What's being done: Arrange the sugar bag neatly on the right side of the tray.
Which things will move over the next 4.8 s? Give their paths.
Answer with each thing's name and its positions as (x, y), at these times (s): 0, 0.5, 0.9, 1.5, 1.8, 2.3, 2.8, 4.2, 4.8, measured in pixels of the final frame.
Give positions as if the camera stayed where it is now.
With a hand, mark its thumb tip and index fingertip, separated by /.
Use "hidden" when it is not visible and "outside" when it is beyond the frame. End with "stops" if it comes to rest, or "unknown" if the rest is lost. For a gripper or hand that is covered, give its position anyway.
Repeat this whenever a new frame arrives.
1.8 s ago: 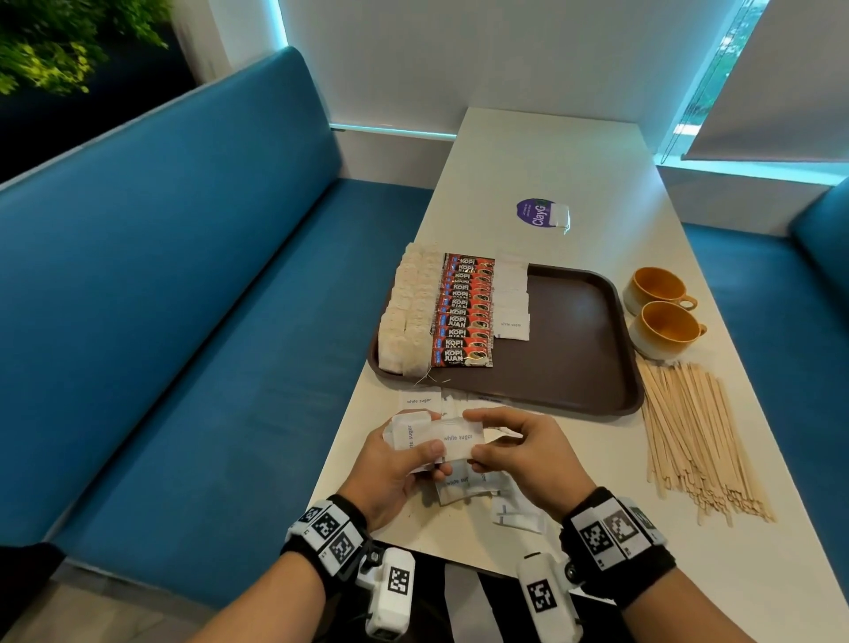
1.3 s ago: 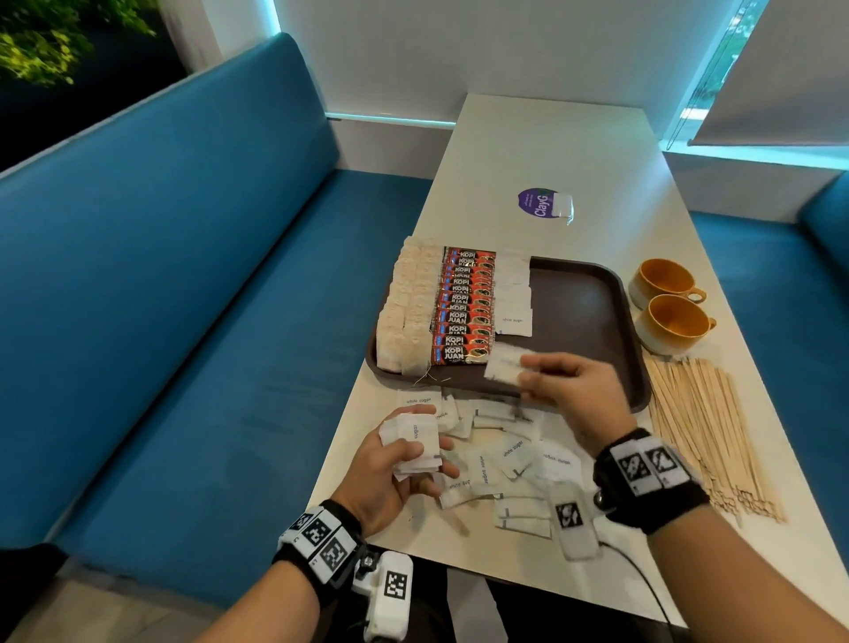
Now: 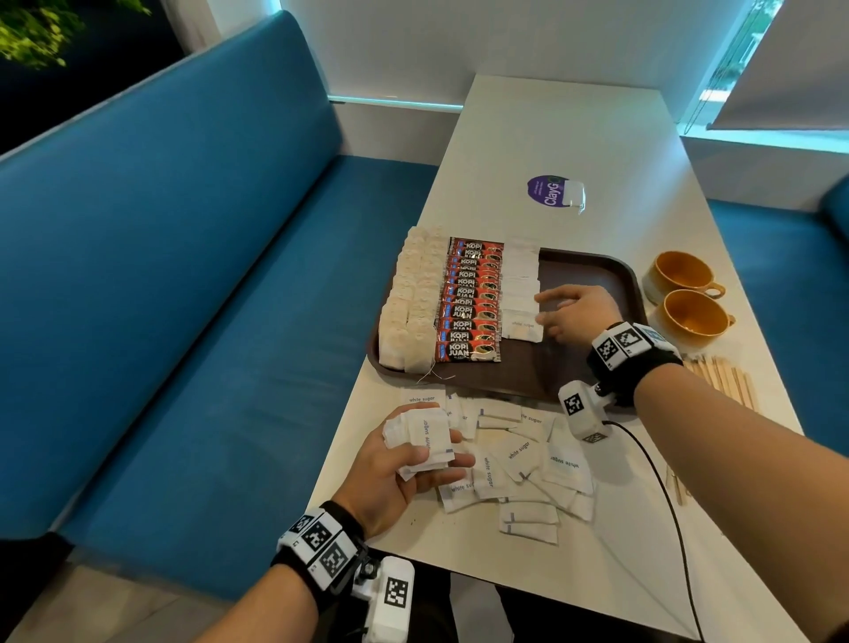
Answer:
stack of white sugar packets: (423, 439) (419, 438) (411, 440) (405, 437) (406, 435) (407, 436) (413, 440) (418, 435) (420, 451)
white sugar packet: hidden (454, 426) (469, 438) (457, 441) (460, 443) (459, 438) (517, 357) (522, 344) (522, 344)
left hand: (431, 454)/(440, 411) (445, 455)/(444, 416) (447, 443)/(441, 420) (451, 461)/(443, 422) (446, 449)/(438, 422) (450, 461)/(439, 420) (422, 454)/(434, 410) (447, 458)/(437, 409) (423, 415)/(441, 417)
right hand: (536, 321)/(535, 305) (477, 412)/(476, 399) (469, 464)/(470, 448) (474, 443)/(492, 419) (482, 459)/(479, 434) (479, 447)/(476, 423) (533, 378)/(531, 349) (484, 409)/(480, 392) (466, 437)/(467, 433)

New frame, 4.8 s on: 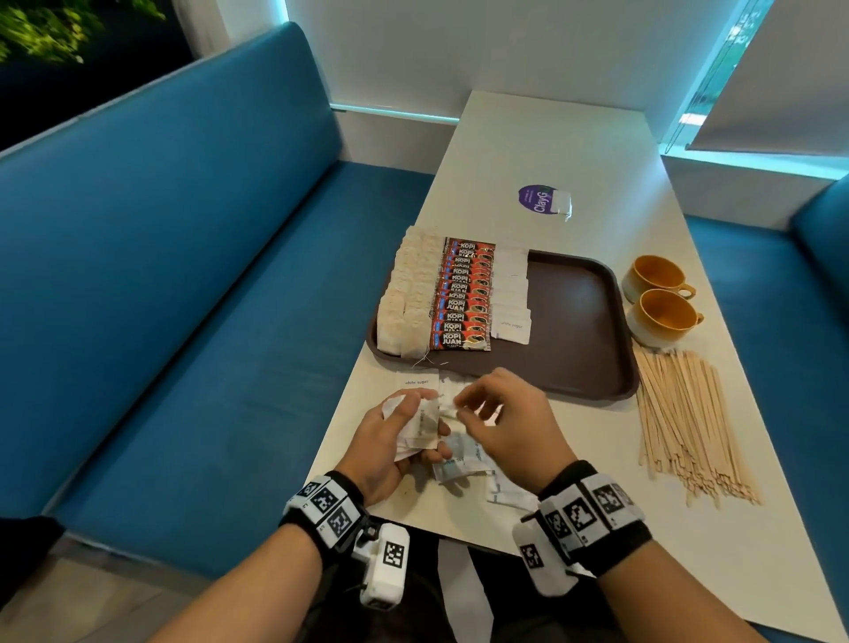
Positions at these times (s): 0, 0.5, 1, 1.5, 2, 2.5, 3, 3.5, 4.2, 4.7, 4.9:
stack of white sugar packets: (415, 426) (403, 413) (404, 415) (405, 425) (412, 421) (411, 416) (411, 415) (406, 417) (405, 415) stops
white sugar packet: hidden (441, 410) (451, 412) (447, 425) (506, 340) stops
white sugar packet: hidden hidden hidden hidden hidden hidden hidden (438, 407) (443, 421) (445, 433) (446, 418)
left hand: (418, 391)/(434, 396) (438, 428)/(432, 394) (443, 429)/(431, 401) (431, 411)/(432, 413) (423, 432)/(433, 390) (431, 425)/(432, 390) (431, 424)/(431, 388) (444, 425)/(442, 403) (443, 435)/(437, 399) (428, 405)/(428, 389) (443, 435)/(434, 396)
right hand: (458, 411)/(459, 407) (462, 416)/(460, 406) (473, 425)/(467, 405) (463, 439)/(454, 408) (523, 359)/(523, 339) (517, 349)/(517, 337) (520, 340)/(525, 335) (446, 406)/(453, 398) (469, 422)/(459, 420) (466, 438)/(466, 424) (471, 435)/(470, 420)

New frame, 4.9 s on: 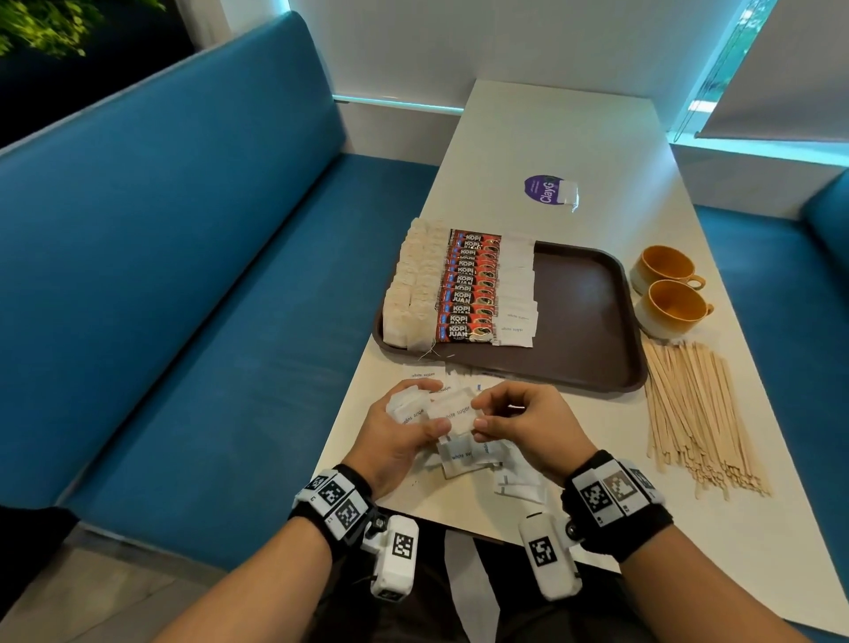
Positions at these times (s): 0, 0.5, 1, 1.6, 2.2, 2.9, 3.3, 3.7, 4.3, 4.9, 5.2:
white sugar packet: (454, 410) (460, 406) (488, 377) (515, 341) stops
white sugar packet: hidden hidden hidden hidden hidden hidden (447, 397) (460, 411) stops
left hand: (450, 427)/(441, 389) (454, 425)/(442, 392) (425, 421)/(438, 380) (434, 417)/(437, 380) (435, 417)/(436, 379) (427, 423)/(439, 382) (446, 412)/(450, 398) (435, 397)/(442, 400) (447, 408)/(445, 405) (451, 427)/(446, 400) (439, 399)/(446, 401)
right hand: (478, 427)/(478, 412) (484, 415)/(477, 387) (500, 394)/(500, 379) (523, 344)/(523, 336) (527, 322)/(527, 319) (513, 335)/(515, 320) (466, 408)/(476, 401) (478, 431)/(471, 398) (481, 420)/(478, 402) (480, 418)/(473, 405) (480, 424)/(474, 396)

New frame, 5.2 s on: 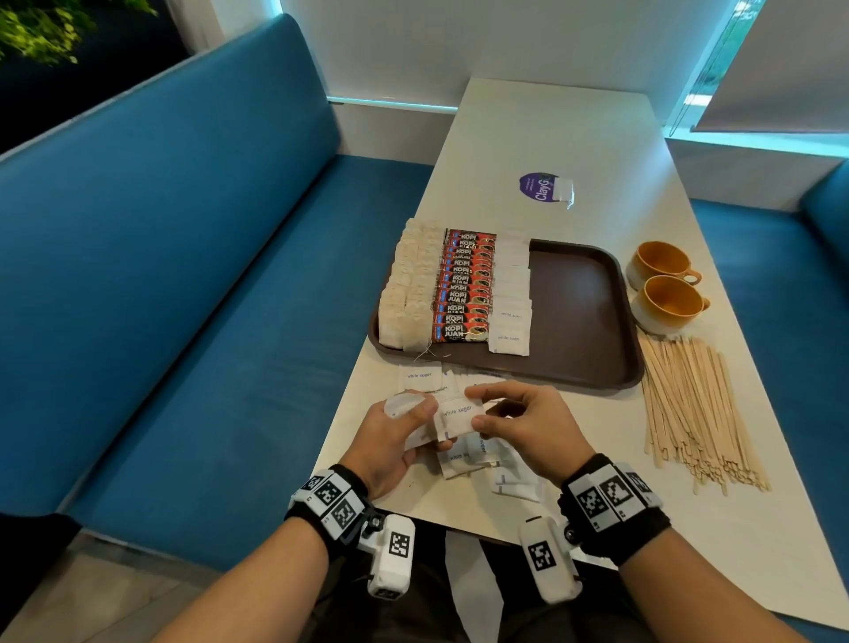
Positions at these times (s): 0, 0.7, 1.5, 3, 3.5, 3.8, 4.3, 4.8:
white sugar packet: (458, 411) (511, 346) (504, 347) (506, 348) (506, 348) (506, 348) (506, 348) hidden
white sugar packet: hidden hidden hidden (456, 414) (459, 420) (458, 422) (463, 399) (507, 350)
left hand: (435, 400)/(441, 401) (420, 431)/(436, 386) (427, 427)/(432, 382) (440, 415)/(435, 392) (445, 416)/(436, 390) (440, 418)/(433, 389) (445, 427)/(438, 395) (417, 429)/(435, 389)
right hand: (476, 424)/(469, 396) (523, 355)/(522, 340) (513, 347)/(513, 338) (474, 430)/(467, 404) (477, 431)/(469, 417) (475, 427)/(472, 413) (480, 406)/(479, 380) (513, 354)/(516, 341)

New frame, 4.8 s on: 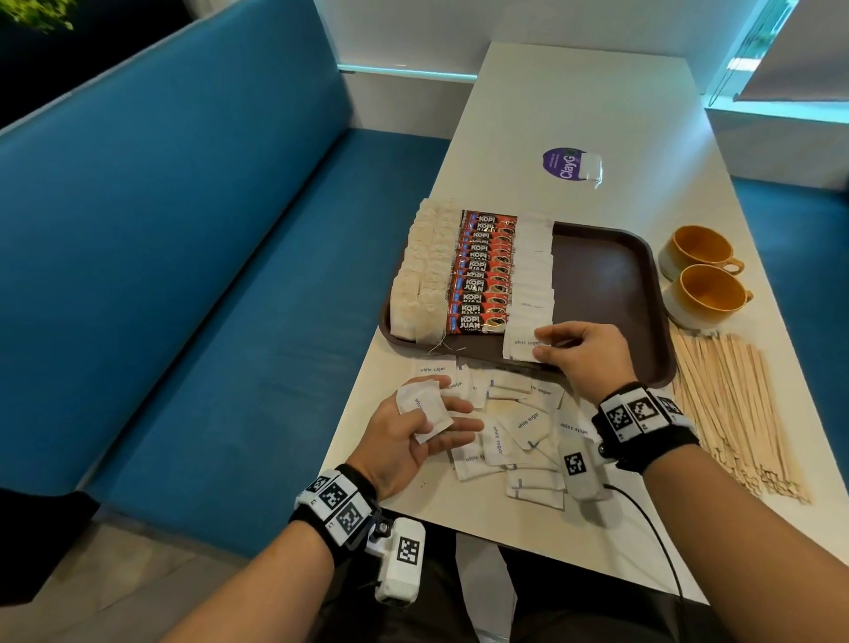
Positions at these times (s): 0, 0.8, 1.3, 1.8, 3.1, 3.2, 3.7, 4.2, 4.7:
white sugar packet: hidden (452, 385) (469, 424) (478, 417) (592, 243) (589, 235) (573, 233) stops
white sugar packet: hidden hidden hidden hidden (462, 408) (469, 395) (472, 395) (463, 394) (464, 389)
left hand: (429, 428)/(449, 385) (444, 407)/(458, 391) (453, 397)/(464, 405) (453, 412)/(457, 403) (472, 423)/(467, 401) (485, 417)/(477, 397) (485, 409)/(471, 400) (476, 415)/(464, 400) (475, 406)/(466, 384)
right hand: (534, 349)/(537, 335) (477, 376)/(478, 362) (486, 415)/(473, 406) (491, 433)/(476, 404) (601, 253)/(607, 236) (598, 245)/(603, 228) (584, 235)/(582, 224) (568, 239)/(577, 230) (542, 235)/(545, 235)

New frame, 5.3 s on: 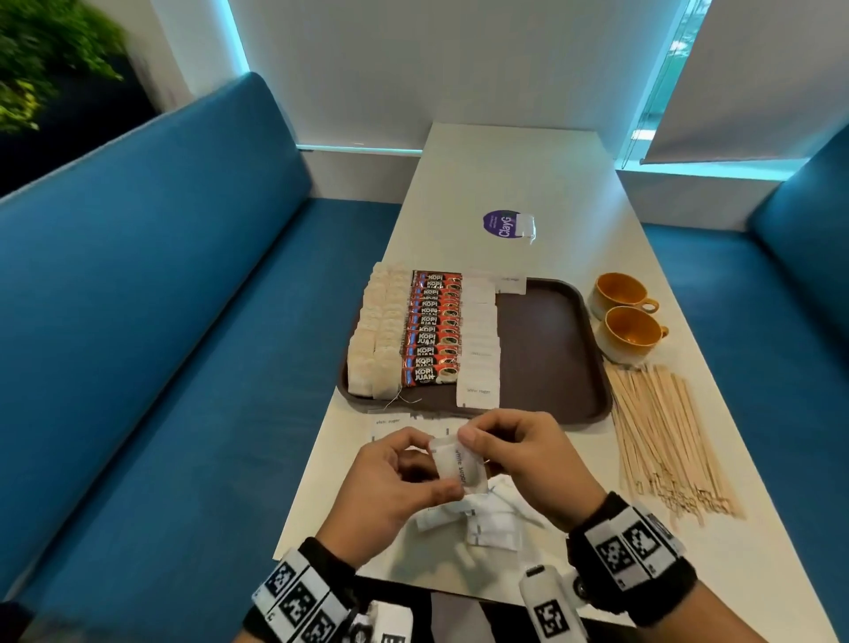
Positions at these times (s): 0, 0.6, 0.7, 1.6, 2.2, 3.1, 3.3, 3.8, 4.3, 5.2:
white sugar packet: (459, 464) (450, 441) (455, 436) (484, 415) (527, 294) (509, 287) stops
white sugar packet: hidden hidden hidden hidden (434, 438) (434, 438) (434, 438) (434, 438) (421, 458) (428, 447)
white sugar packet: (528, 467) (528, 467) (528, 467) (528, 467) (528, 467) (528, 467) (528, 467) (528, 467) (521, 472) (509, 445)
left hand: (464, 494)/(446, 456) (434, 452)/(424, 448) (439, 449)/(429, 445) (449, 434)/(442, 392) (449, 531)/(437, 447) (444, 518)/(431, 435) (443, 524)/(432, 438) (442, 508)/(432, 444) (432, 464)/(431, 425) (432, 458)/(438, 448)
right hand: (464, 432)/(461, 443) (476, 447)/(508, 435) (479, 448)/(496, 434) (502, 424)/(500, 400) (536, 300)/(540, 289) (516, 290)/(519, 282) (515, 282)/(518, 274) (515, 468)/(512, 437) (513, 486)/(513, 450) (503, 461)/(506, 440)

